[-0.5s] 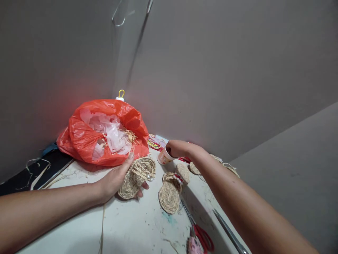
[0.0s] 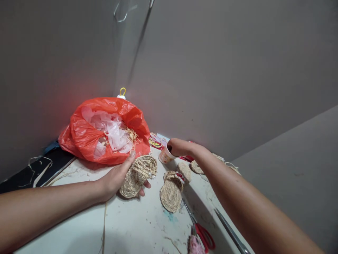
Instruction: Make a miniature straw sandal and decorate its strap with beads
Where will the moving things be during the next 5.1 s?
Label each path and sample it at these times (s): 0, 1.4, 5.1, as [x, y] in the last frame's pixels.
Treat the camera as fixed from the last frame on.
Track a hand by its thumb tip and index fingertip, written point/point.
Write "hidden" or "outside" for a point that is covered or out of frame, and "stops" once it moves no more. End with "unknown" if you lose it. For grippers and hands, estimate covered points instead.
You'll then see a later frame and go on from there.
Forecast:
woven straw sandal with white beads: [138, 176] [138, 176] [138, 189]
left hand: [135, 153]/[150, 174] [135, 153]/[150, 173] [138, 180]/[145, 158]
right hand: [165, 155]/[166, 152] [181, 142]/[181, 144] unknown

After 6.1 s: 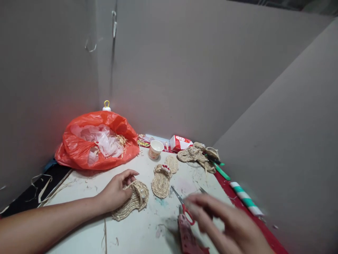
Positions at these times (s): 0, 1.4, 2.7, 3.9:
left hand: [130, 193]/[140, 178] [131, 196]/[142, 188] stops

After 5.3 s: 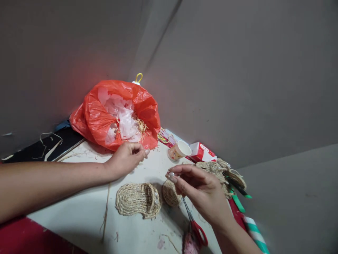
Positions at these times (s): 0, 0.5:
small pearly white bead: [171, 176] [161, 180]
left hand: [149, 154]/[148, 160] [161, 177]/[163, 163]
right hand: [171, 177]/[170, 174] [163, 182]/[160, 179]

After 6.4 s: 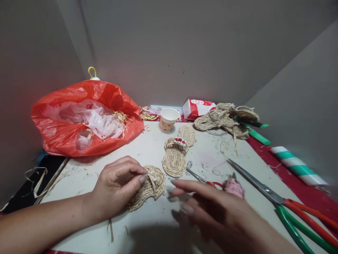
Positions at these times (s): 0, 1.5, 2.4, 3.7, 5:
woven straw sandal with white beads: [147, 188] [144, 185] [148, 182] [137, 205] [137, 228]
small pearly white bead: [145, 174] [143, 169] [150, 189] [152, 190] [158, 210]
left hand: [142, 177]/[147, 179] [147, 168]/[142, 186] [153, 188]/[144, 188] [139, 182]/[150, 185] [145, 203]/[157, 198]

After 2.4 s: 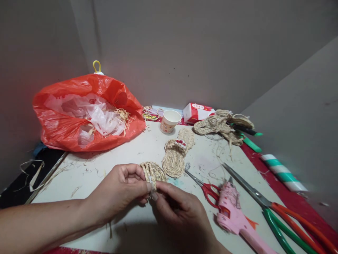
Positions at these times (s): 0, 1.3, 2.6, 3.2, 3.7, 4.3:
woven straw sandal with white beads: [150, 181] [139, 202] [139, 225] [141, 213] [144, 208] [154, 210]
small pearly white bead: [153, 187] [155, 188] [159, 208] [159, 200] [160, 191] [162, 192]
left hand: [156, 186]/[146, 186] [143, 180]/[154, 183] [147, 200]/[158, 196] [146, 192]/[152, 191] [143, 191]/[146, 190] [159, 205]/[152, 196]
right hand: [155, 193]/[147, 192] [158, 187]/[153, 199] [159, 200]/[163, 206] [163, 186]/[164, 198] [158, 197]/[152, 191] [165, 196]/[156, 187]

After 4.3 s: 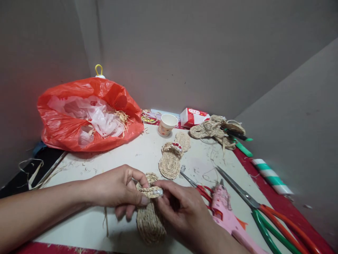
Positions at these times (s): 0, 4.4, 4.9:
woven straw sandal with white beads: [150, 208] [145, 178] [146, 177]
left hand: [155, 203]/[148, 195] [147, 184]/[141, 185] [147, 183]/[139, 181]

